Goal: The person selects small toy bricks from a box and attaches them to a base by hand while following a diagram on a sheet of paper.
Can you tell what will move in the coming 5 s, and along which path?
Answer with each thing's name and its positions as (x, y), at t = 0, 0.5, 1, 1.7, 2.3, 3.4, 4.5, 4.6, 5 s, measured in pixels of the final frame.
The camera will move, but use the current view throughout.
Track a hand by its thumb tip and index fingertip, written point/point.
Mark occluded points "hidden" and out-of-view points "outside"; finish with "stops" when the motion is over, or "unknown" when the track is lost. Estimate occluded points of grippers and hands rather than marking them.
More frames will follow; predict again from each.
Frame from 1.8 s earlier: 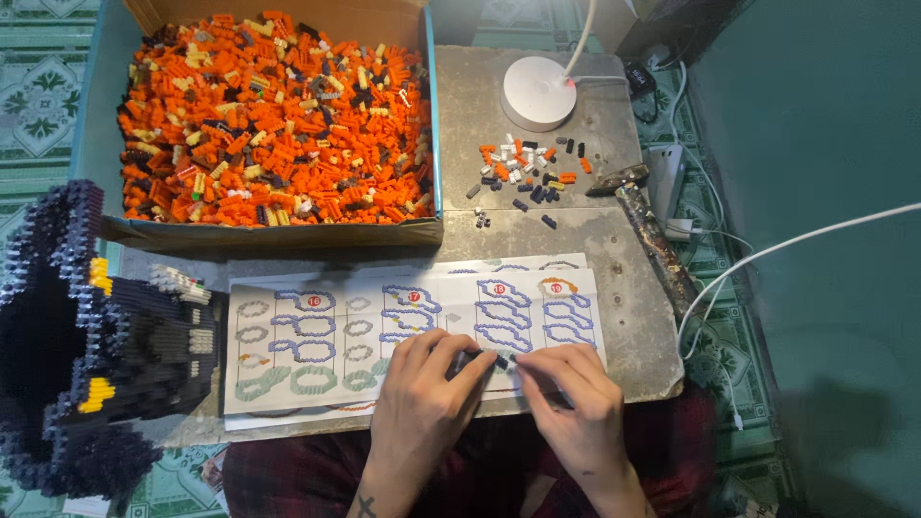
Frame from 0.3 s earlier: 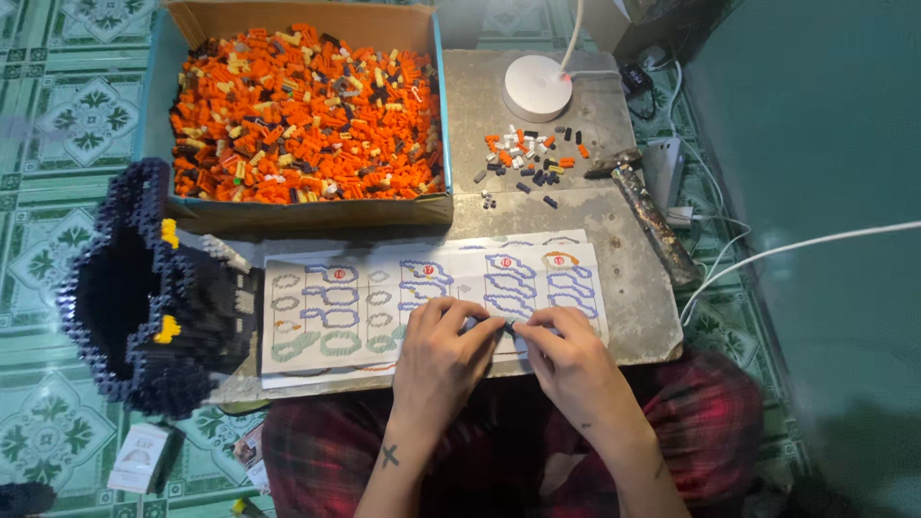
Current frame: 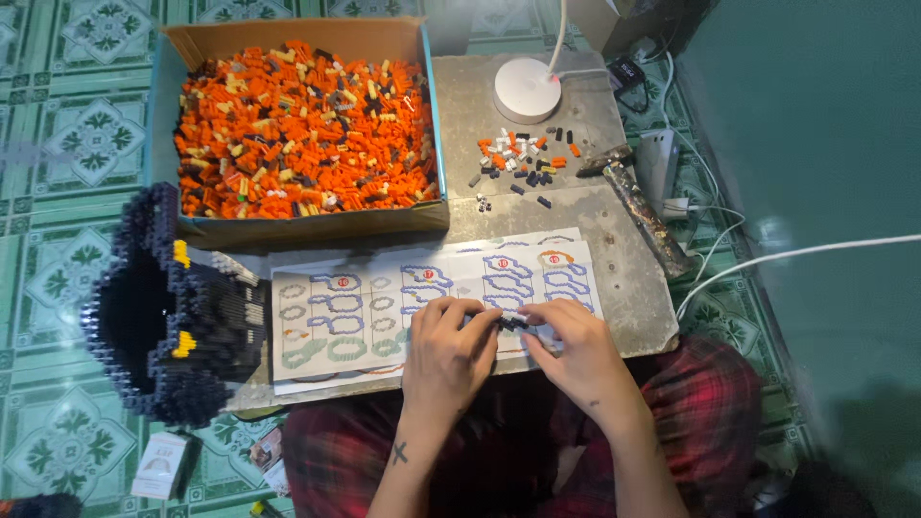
black brick strip assembly: (504, 321) (501, 325) (495, 306) (488, 299) stops
left hand: (495, 330)/(499, 312) (488, 330)/(485, 306) (478, 311)/(478, 298) (258, 96)/(206, 108) (329, 118)/(252, 102) (306, 27)/(351, 60) (281, 106)/(228, 119) (293, 130)/(235, 126) (293, 136)/(240, 137)
right hand: (526, 337)/(520, 315) (521, 334)/(520, 320) (512, 318)/(517, 313) (515, 302)/(521, 301) (514, 299)/(518, 298) (516, 293)/(519, 292) stops

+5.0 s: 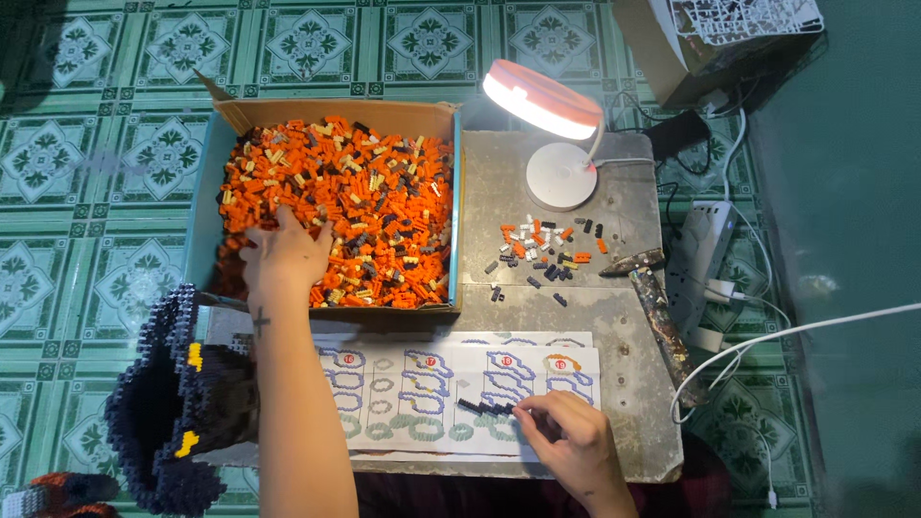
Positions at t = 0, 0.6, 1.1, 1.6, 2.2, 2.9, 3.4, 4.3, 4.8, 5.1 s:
left hand: (328, 221)/(281, 213) (336, 219)/(298, 229) (340, 164)/(379, 180) (332, 172)/(381, 174) (311, 126)/(292, 119) (320, 209)/(298, 168) (312, 225)/(272, 229) (333, 168)/(371, 182) (352, 186)/(375, 182) (340, 186)/(377, 176)

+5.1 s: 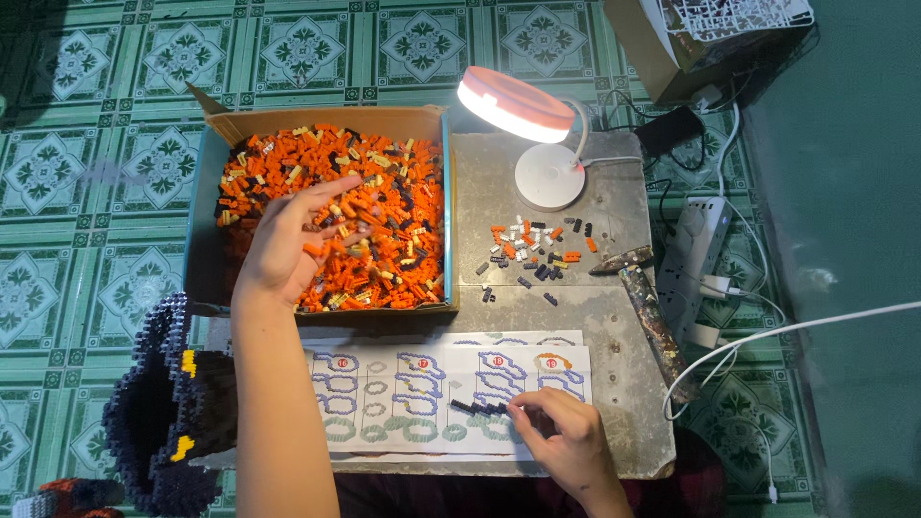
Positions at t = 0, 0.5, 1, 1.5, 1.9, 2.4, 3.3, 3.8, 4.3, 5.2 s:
left hand: (322, 193)/(360, 181) (316, 183)/(336, 169) (400, 257)/(386, 185) (288, 220)/(283, 174) (398, 275)/(394, 292) (445, 279)/(396, 278) (415, 247)/(394, 292) (365, 196)/(392, 230) (347, 193)/(394, 216) (306, 210)/(312, 204)
right hand: (513, 410)/(512, 406) (513, 410)/(513, 407) (511, 410)/(511, 408) (512, 410)/(512, 407) (513, 410)/(513, 407) (512, 411)/(512, 409) (514, 410)/(512, 408) (514, 409)/(514, 405) (515, 409)/(515, 405) (552, 395)/(531, 388)

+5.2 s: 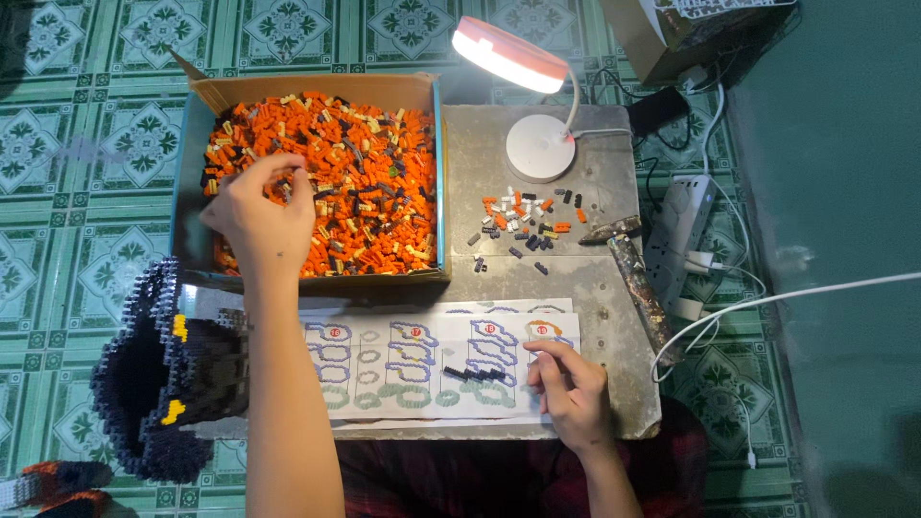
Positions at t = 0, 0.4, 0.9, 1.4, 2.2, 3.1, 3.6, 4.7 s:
tiny light gray brick: (304, 168) (446, 329) (514, 371) (529, 367) (514, 390) (505, 387) hidden hidden
left hand: (300, 173)/(306, 166) (439, 341)/(445, 327) (505, 382)/(509, 371) (476, 394)/(474, 389) (480, 394)/(480, 384) (487, 396)/(492, 384) (488, 401)/(493, 386) (474, 402)/(487, 380)
right hand: (546, 356)/(525, 351) (531, 368)/(524, 357) (522, 380)/(519, 375) (527, 375)/(529, 365) (520, 402)/(519, 395) (507, 397)/(510, 392) (508, 395)/(511, 386) (546, 277)/(545, 265)

